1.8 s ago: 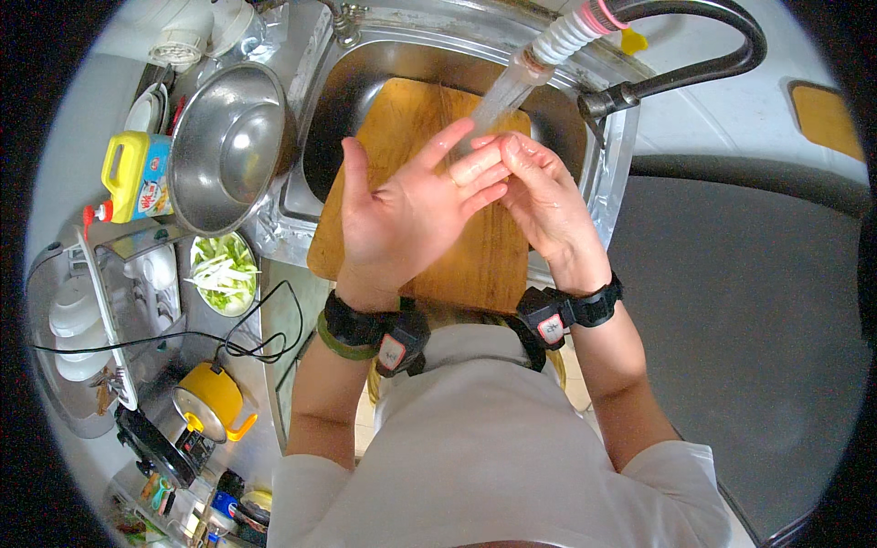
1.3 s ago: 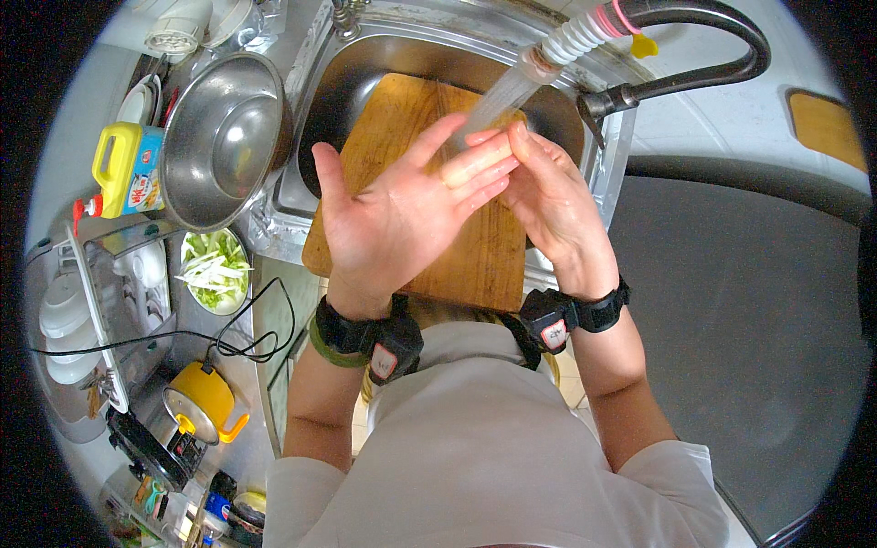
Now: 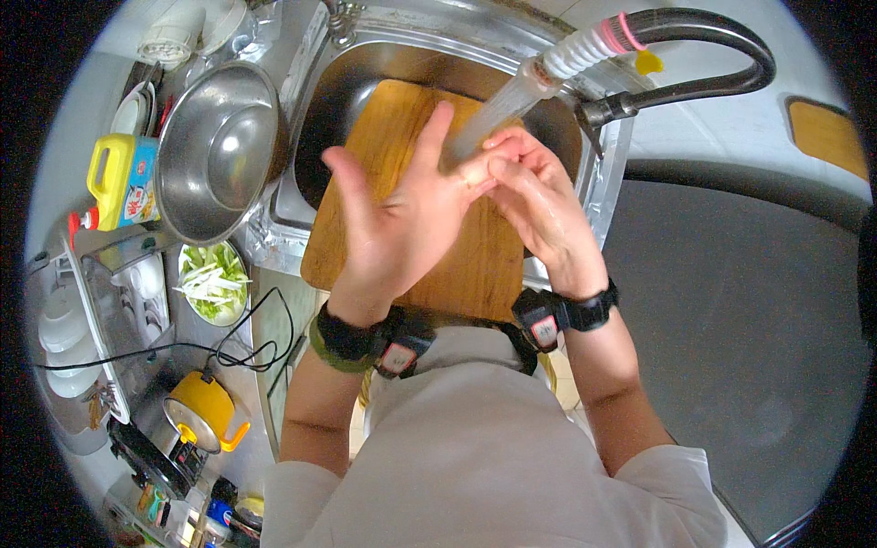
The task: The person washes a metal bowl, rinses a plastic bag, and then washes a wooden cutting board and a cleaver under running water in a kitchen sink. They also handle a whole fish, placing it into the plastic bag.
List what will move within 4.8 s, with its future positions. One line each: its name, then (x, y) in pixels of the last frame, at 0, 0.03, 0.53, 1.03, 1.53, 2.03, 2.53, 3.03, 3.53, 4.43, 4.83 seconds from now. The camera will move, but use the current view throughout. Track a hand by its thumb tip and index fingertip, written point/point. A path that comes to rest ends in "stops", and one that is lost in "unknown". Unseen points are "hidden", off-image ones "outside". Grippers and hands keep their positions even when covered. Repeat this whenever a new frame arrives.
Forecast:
left hand: (321, 154)/(466, 102) (340, 139)/(473, 100) (499, 107)/(496, 110) (444, 101)/(497, 106) (368, 103)/(483, 104) (431, 115)/(432, 114) (447, 106)/(459, 110) (460, 98)/(496, 99) (453, 100)/(486, 99) (365, 163)/(366, 161) (355, 175)/(353, 173)
right hand: (492, 163)/(484, 146) (494, 151)/(488, 138) (499, 110)/(474, 110) (489, 114)/(475, 104) (492, 112)/(477, 94) (493, 111)/(476, 98) (520, 102)/(495, 103) (526, 118)/(497, 101) (517, 115)/(488, 101) (501, 98)/(479, 95) (495, 95)/(478, 94)

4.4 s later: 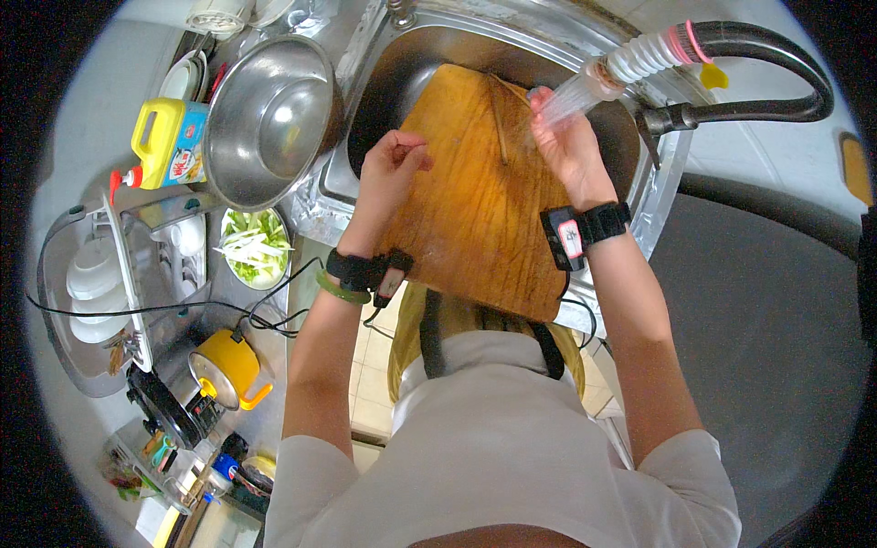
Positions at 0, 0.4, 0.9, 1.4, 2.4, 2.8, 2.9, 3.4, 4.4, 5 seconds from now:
wooden chopsticks: (503, 121) (503, 121) (503, 121) (503, 121) (518, 99) (541, 164) (533, 170) (529, 151) (417, 142) (387, 182)
left hand: (420, 147)/(421, 145) (409, 158)/(406, 155) (407, 163)/(405, 160) (412, 160)/(410, 157) (448, 166)/(446, 159) (546, 130)/(547, 137) (525, 114)/(528, 121) (535, 118)/(542, 125) (382, 172)/(377, 165) (348, 220)/(344, 202)
right hand: (561, 95)/(540, 90) (556, 91)/(538, 89) (522, 105)/(501, 107) (553, 97)/(533, 90) (545, 138)/(543, 131) (556, 200)/(558, 199) (553, 224)/(554, 225) (552, 194)/(550, 199) (649, 162)/(663, 144) (643, 189)/(660, 164)

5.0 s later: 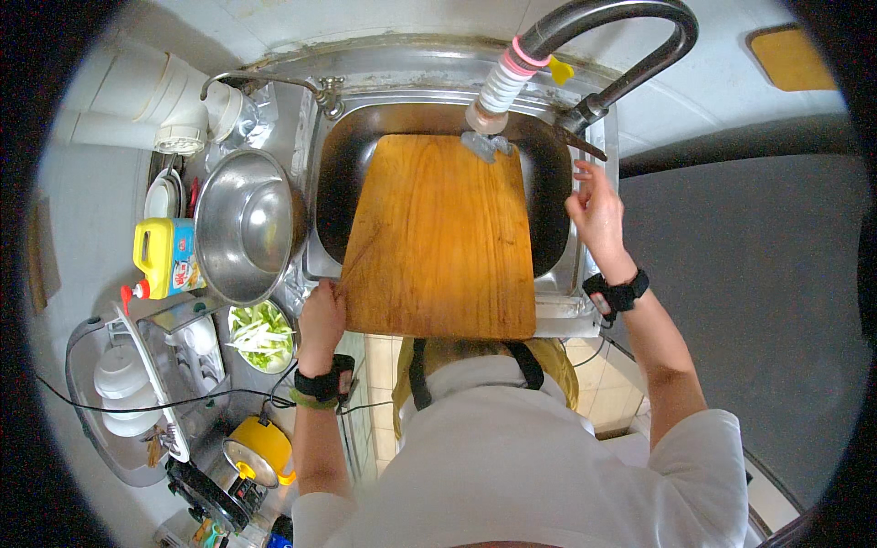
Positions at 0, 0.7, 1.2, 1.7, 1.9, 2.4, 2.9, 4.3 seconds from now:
wooden chopsticks: (360, 255) (393, 234) stops
left hand: (335, 295)/(328, 281) (413, 248)/(412, 238) (392, 310)/(384, 294) (430, 521)/(420, 522) outside outside outside (595, 544)/(600, 541)
right hand: (579, 189)/(584, 161) (512, 186)/(501, 166) (490, 214)/(476, 200) (363, 462)/(347, 467) (391, 533)/(389, 539) outside outside outside

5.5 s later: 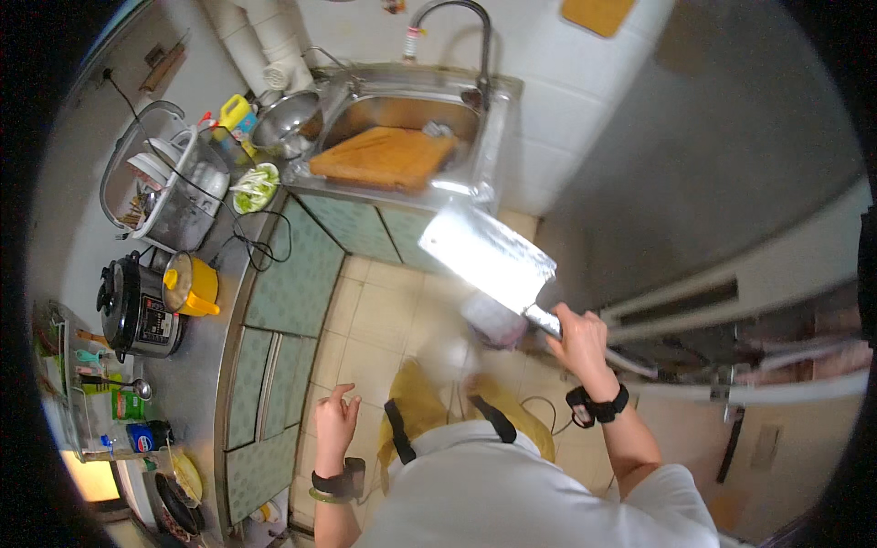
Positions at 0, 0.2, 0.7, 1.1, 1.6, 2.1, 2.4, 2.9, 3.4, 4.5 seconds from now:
steel cleaver: (493, 263) (460, 226) (437, 119) (434, 123) (404, 124) (382, 129) (397, 126) (393, 115) (385, 119) (404, 115)
left hand: (358, 401)/(352, 391) (351, 336)/(347, 327) (311, 229)/(310, 220) (313, 198)/(312, 190) (317, 171)/(316, 165) (315, 169)/(315, 162) (319, 169)/(320, 160) (389, 116)/(391, 106) (420, 115)/(415, 114) (370, 134)/(372, 132)
right hand: (552, 339)/(555, 320) (528, 282)/(527, 263) (494, 135)/(485, 124) (486, 134)/(479, 123) (454, 129)/(449, 123) (430, 124)/(424, 121) (446, 124)/(442, 119) (439, 119)/(436, 116) (430, 121)/(429, 119) (438, 116)/(433, 131)

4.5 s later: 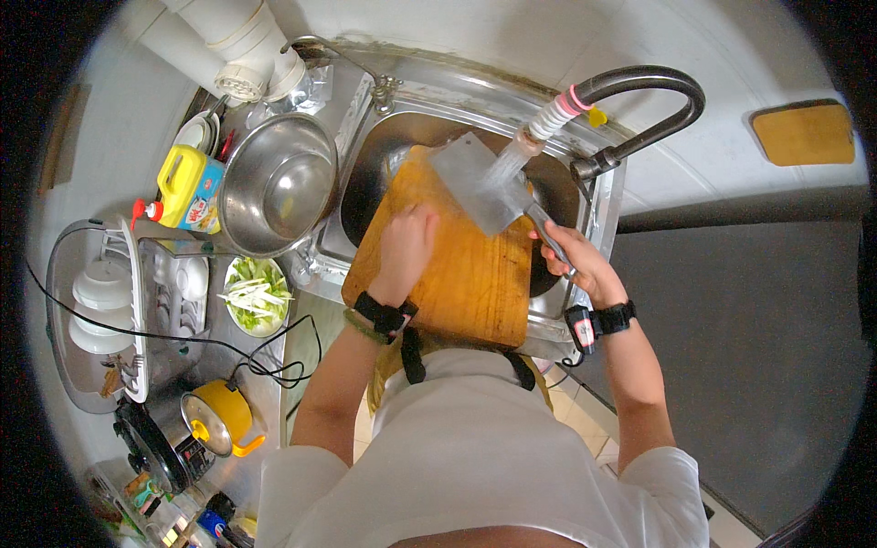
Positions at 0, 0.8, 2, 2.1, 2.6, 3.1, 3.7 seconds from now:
steel cleaver: (485, 186) (513, 195) (476, 166) (475, 161) (512, 191) (507, 202) (517, 171)
left hand: (431, 219)/(432, 215) (467, 206)/(473, 166) (406, 211)/(402, 204) (400, 217)/(395, 210) (395, 230)/(388, 234) (408, 234)/(400, 233) (397, 246)/(387, 249)
right hand: (548, 221)/(533, 237) (569, 247)/(555, 256) (529, 196)/(515, 213) (528, 196)/(516, 212) (556, 253)/(565, 235) (576, 250)/(571, 243) (581, 215)/(581, 198)

